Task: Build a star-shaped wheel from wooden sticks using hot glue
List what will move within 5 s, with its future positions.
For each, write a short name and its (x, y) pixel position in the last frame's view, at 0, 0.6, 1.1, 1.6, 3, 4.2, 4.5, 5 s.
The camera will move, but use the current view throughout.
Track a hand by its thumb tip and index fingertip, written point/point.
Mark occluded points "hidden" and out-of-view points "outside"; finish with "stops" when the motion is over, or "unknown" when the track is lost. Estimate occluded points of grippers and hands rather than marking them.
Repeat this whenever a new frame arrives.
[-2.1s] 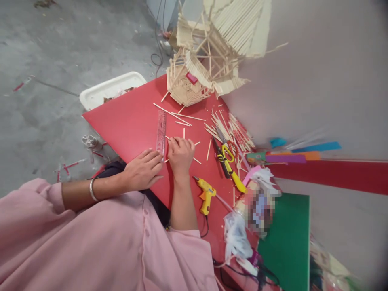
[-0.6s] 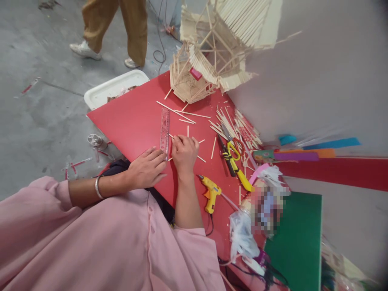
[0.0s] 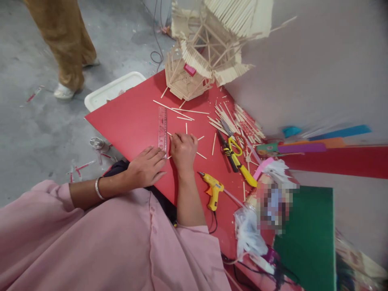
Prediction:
transparent pink ruler: (162, 132) (163, 131) (163, 131) (163, 132) (153, 123) (152, 123) (152, 124) (149, 124)
left hand: (164, 170)/(167, 160) (165, 170)/(167, 158) (164, 170)/(168, 159) (164, 170)/(167, 160) (149, 148)/(151, 144) (144, 146)/(147, 141) (145, 147)/(148, 141) (126, 134)/(135, 132)
right hand: (172, 136)/(171, 137) (173, 136)/(171, 135) (173, 137)/(171, 135) (173, 137)/(172, 135) (190, 165)/(190, 161) (189, 165)/(187, 167) (187, 168)/(186, 170) (186, 139)/(182, 142)

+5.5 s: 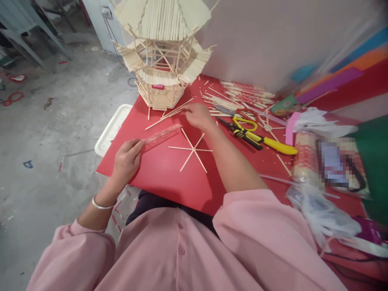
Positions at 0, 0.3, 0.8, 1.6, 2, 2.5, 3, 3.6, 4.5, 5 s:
transparent pink ruler: (161, 137) (174, 129) (175, 129) (176, 130) (177, 129) (177, 130) (176, 130) (176, 130) (174, 128) (183, 121)
left hand: (139, 148)/(146, 142) (162, 139)/(165, 133) (163, 141)/(169, 137) (166, 141)/(169, 140) (167, 142)/(169, 141) (167, 142)/(169, 141) (167, 142)/(169, 140) (167, 142)/(169, 140) (161, 138)/(166, 135) (164, 123)/(168, 121)
right hand: (186, 109)/(180, 112) (185, 117)/(185, 115) (185, 115)/(185, 113) (186, 120)/(185, 114) (186, 119)/(185, 114) (186, 119)/(185, 113) (186, 119)/(185, 113) (186, 119)/(185, 114) (183, 122)/(183, 111) (201, 115)/(202, 114)

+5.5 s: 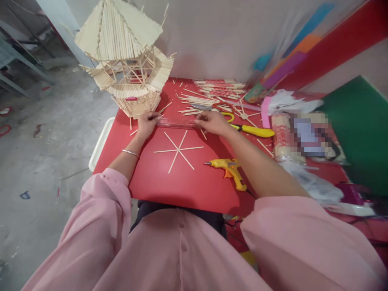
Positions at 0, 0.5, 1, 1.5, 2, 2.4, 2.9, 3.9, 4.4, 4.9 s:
transparent pink ruler: (177, 124) (182, 124) (181, 123) (179, 125) (179, 126) (179, 126) (179, 126) (180, 126) (182, 122) (204, 131)
black and yellow cutting pliers: (235, 127) (232, 123) (227, 117) stops
left hand: (160, 117)/(159, 116) (163, 117)/(163, 116) (167, 118)/(167, 118) (165, 123)/(166, 123) (164, 124)/(166, 125) (163, 125)/(166, 125) (164, 125)/(167, 126) (164, 124)/(166, 125) (165, 122)/(166, 121) (164, 120)/(165, 122)
right hand: (194, 121)/(195, 122) (210, 129)/(202, 123) (197, 124)/(194, 119) (195, 124)/(193, 120) (193, 125)/(193, 120) (193, 124)/(193, 120) (194, 124)/(194, 120) (194, 125)/(193, 121) (194, 129)/(198, 125) (211, 144)/(220, 140)

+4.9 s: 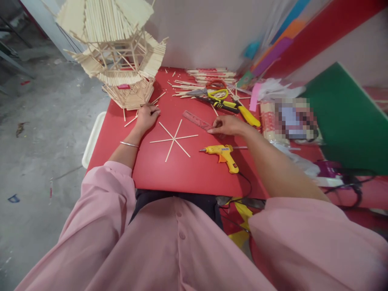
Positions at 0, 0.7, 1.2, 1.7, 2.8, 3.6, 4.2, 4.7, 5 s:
transparent pink ruler: (198, 121) (216, 103) (240, 111) (245, 123) (200, 128) (196, 126) stops
yellow hot glue gun: (222, 154) (222, 154) (223, 148) (233, 150) (252, 154) stops
left hand: (159, 112)/(159, 114) (217, 152)/(215, 154) (240, 165)/(236, 166) (233, 164)/(227, 168) (172, 127)/(180, 123) (181, 113)/(188, 108) (179, 114)/(187, 111) stops
right hand: (205, 133)/(214, 129) (226, 117)/(227, 114) (254, 128)/(253, 121) (257, 142)/(254, 129) (208, 140)/(209, 130) (208, 140)/(205, 135) stops

